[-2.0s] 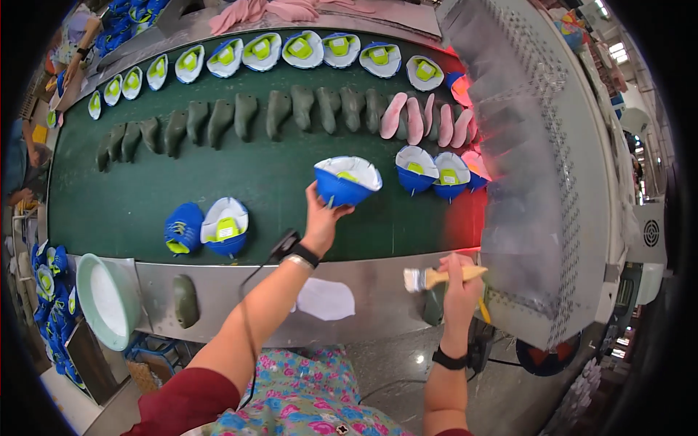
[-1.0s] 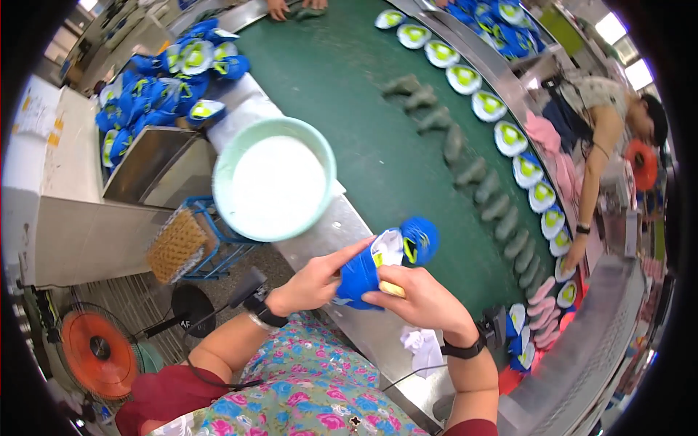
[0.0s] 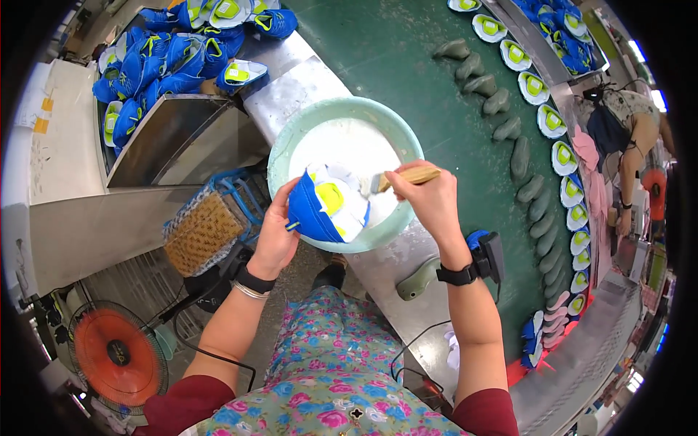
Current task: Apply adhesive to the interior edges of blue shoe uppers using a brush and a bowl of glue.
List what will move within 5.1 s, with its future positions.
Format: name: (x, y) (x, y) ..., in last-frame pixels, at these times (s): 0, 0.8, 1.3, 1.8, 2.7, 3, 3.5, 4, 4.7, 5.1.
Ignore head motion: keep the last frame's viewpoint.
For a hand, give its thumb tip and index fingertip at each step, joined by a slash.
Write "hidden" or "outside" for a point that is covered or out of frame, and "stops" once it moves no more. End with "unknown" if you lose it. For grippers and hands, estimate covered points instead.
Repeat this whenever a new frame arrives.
wooden glue brush: (404, 178) (491, 232) (505, 378) (513, 354) (369, 132) (345, 130) (340, 135) (401, 133) (502, 376) (545, 342)
blue shoe upper: (328, 204) (431, 264) (516, 301) (532, 308) stops
blue shoe upper: (477, 240) (477, 240) (477, 240) (483, 250) (264, 198) (253, 144) (265, 108) (315, 144) (524, 280) (528, 286)
left hand: (308, 209)/(305, 177) (418, 243)/(418, 249) (499, 295)/(507, 281) (466, 264)/(485, 237) (254, 215)/(255, 169) (242, 172)/(243, 135) (254, 134)/(255, 105) (297, 143)/(313, 149) (499, 275)/(503, 256) (499, 188)/(484, 154)
right hand: (391, 176)/(397, 179) (485, 235)/(486, 228) (509, 376)/(506, 377) (522, 342)/(516, 341) (354, 118)/(359, 127) (336, 133)/(340, 127) (330, 124)/(337, 134) (382, 136)/(388, 123) (506, 372)/(503, 374) (557, 328)/(546, 330)

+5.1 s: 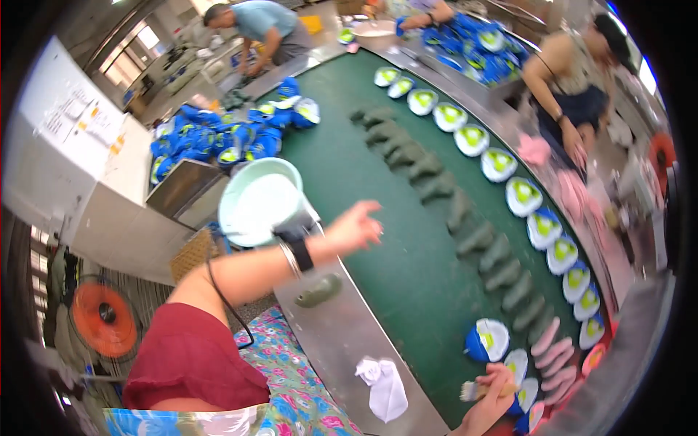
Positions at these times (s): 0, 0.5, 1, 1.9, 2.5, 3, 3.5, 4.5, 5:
wooden glue brush: (486, 390) (327, 137) (322, 136) (368, 168) (374, 174) (373, 199) (398, 216) (276, 216) (274, 200)
blue shoe upper: hidden (253, 147) (251, 111) (322, 143) (329, 143) (335, 147) (347, 163) (166, 251) (187, 163)
blue shoe upper: hidden hidden hidden (336, 101) (336, 101) (321, 120) (317, 128) stops
left hand: (378, 233)/(375, 211) (259, 170)/(252, 170) (281, 152)/(281, 132) (305, 137)/(314, 117) (330, 132)/(334, 110) (313, 126)/(323, 118) (374, 199)/(374, 183) (186, 299)/(202, 296) (213, 205)/(223, 199)
right hand: (503, 371)/(488, 375) (316, 143)/(323, 146) (311, 145)/(322, 141) (366, 172)/(367, 162) (367, 180)/(373, 173) (368, 202)/(376, 195) (388, 212)/(391, 216) (265, 206)/(274, 215) (271, 202)/(274, 197)

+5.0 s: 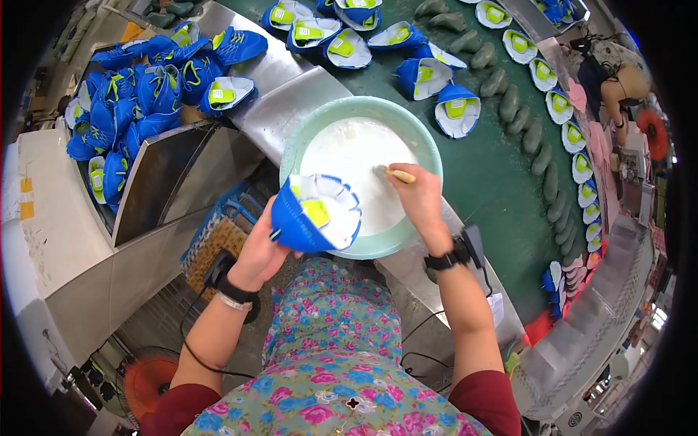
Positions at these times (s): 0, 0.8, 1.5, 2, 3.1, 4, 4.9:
wooden glue brush: (395, 173) (412, 206) (566, 304) (545, 323) (539, 217) (400, 165) (329, 114)
blue shoe upper: (316, 214) (339, 164) (518, 271) (537, 286) (549, 253) stops
blue shoe upper: (457, 111) (457, 111) (457, 111) (457, 111) (518, 187) (348, 294) (293, 177)
left hand: (291, 217)/(294, 191) (306, 177)/(307, 142) (493, 246)/(491, 247) (523, 269)/(519, 266) (493, 196)/(495, 189) (341, 316)/(311, 270) (278, 188)/(274, 160)
right hand: (391, 179)/(392, 168) (406, 200)/(410, 203) (565, 301)/(565, 298) (548, 318)/(545, 321) (544, 192)/(531, 192) (393, 163)/(394, 162) (327, 126)/(323, 111)

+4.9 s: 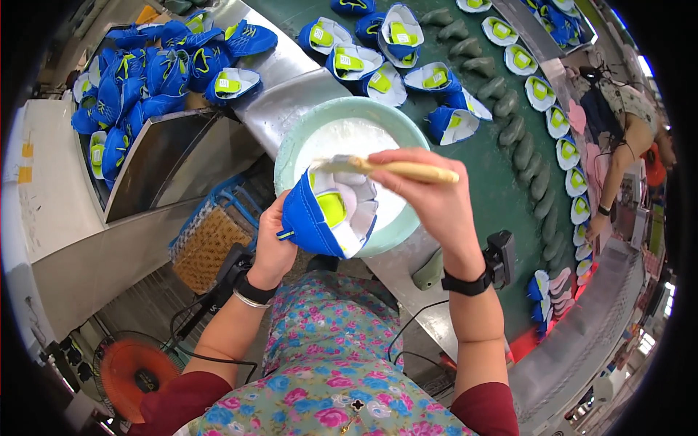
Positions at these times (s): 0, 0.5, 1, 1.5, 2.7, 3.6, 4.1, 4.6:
wooden glue brush: (384, 168) (443, 236) (540, 287) (550, 315) (534, 201) (495, 108) (481, 131) (509, 128)
blue shoe upper: (329, 209) (363, 199) (513, 307) (536, 267) stops
blue shoe upper: (469, 102) (469, 102) (469, 102) (469, 102) (469, 102) (469, 102) (469, 102) (494, 121)
dark green shoe last: hidden hidden hidden (542, 201) (549, 182) (531, 113) stops
dark green shoe last: hidden hidden hidden (546, 219) (557, 194) (542, 128) stops
dark green shoe last: hidden hidden hidden (489, 132) (489, 132) (477, 92) (465, 56) (465, 56)
dark green shoe last: hidden hidden hidden (501, 149) (501, 149) (496, 106) (478, 73) (478, 73)
left hand: (312, 217)/(312, 190) (333, 201)/(332, 176) (491, 277)/(497, 269) (510, 260)/(513, 247) (525, 191)/(531, 172) (476, 104)/(474, 85) (463, 109)/(462, 105) (433, 153)/(436, 148)
right hand: (380, 179)/(378, 164) (429, 232)/(431, 233) (537, 289)/(539, 283) (554, 306)/(547, 305) (531, 203)/(544, 203) (493, 109)/(510, 113) (477, 129)/(484, 125) (497, 136)/(499, 134)

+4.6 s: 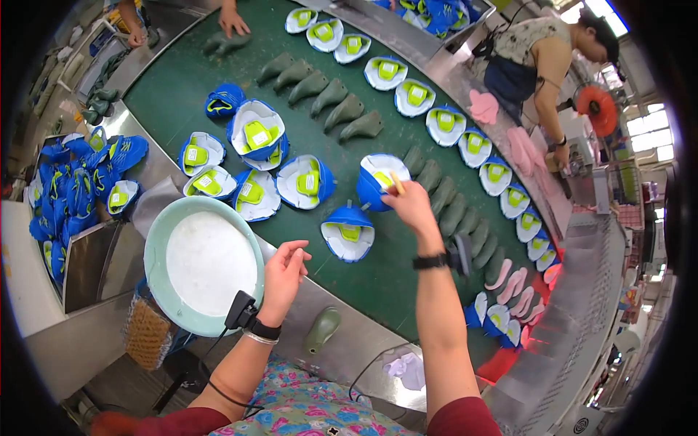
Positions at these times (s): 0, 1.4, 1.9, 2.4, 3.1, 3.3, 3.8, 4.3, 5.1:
wooden glue brush: (398, 184) (376, 120) (377, 139) (239, 260) (168, 254) (194, 265) (242, 270) (433, 372) (371, 266)
blue shoe upper: (348, 232) (222, 350) (208, 340) (162, 382) (163, 282) (152, 269) (186, 283) (385, 335) (456, 285)
blue shoe upper: (382, 181) (379, 235) (379, 235) (379, 235) (379, 235) (379, 235) (379, 235) (379, 235) (336, 217)
dark green shoe last: (344, 112) (385, 113) (377, 129) (367, 133) stops
dark green shoe last: (362, 126) (404, 134) (396, 145) (382, 149) stops
left hand: (301, 251)/(307, 243) (216, 301)/(233, 274) (195, 316)/(204, 286) (157, 393)/(178, 378) (157, 290)/(159, 266) (152, 280)/(148, 253) (175, 270)/(185, 262) (353, 323)/(361, 313) (325, 222)/(318, 213)
right hand: (383, 200)/(388, 196) (372, 126)/(396, 127) (366, 143)/(382, 149) (229, 248)/(235, 251) (164, 260)/(163, 247) (184, 263)/(194, 264) (235, 265)/(241, 258) (435, 368)/(433, 369) (374, 232)/(364, 237)

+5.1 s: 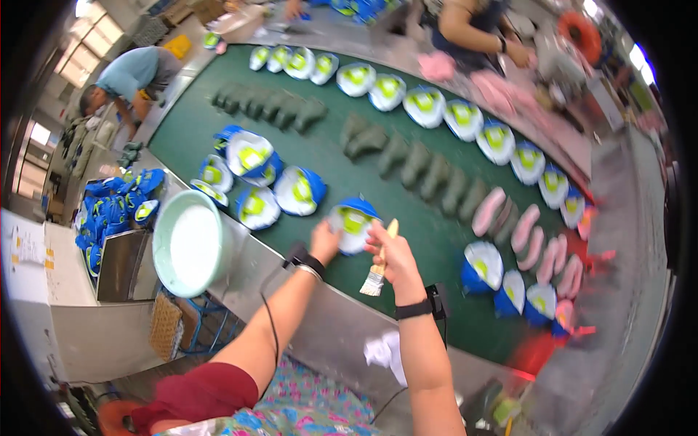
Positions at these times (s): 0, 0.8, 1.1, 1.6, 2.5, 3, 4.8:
wooden glue brush: (380, 259) (161, 285) (215, 234) (184, 225) (252, 242) (464, 368) (313, 66)
blue shoe upper: (353, 223) (150, 284) (173, 282) (176, 259) (257, 280) (437, 251) hidden
left hand: (341, 228)/(335, 221) (157, 304)/(154, 271) (170, 291)/(168, 270) (170, 266)/(168, 246) (244, 268)/(259, 264) (418, 263)/(416, 240) (269, 83)/(265, 77)
right hand: (376, 223)/(370, 231) (151, 297)/(161, 294) (213, 236)/(217, 234) (181, 227)/(185, 224) (243, 251)/(245, 244) (476, 358)/(465, 365) (299, 76)/(318, 58)

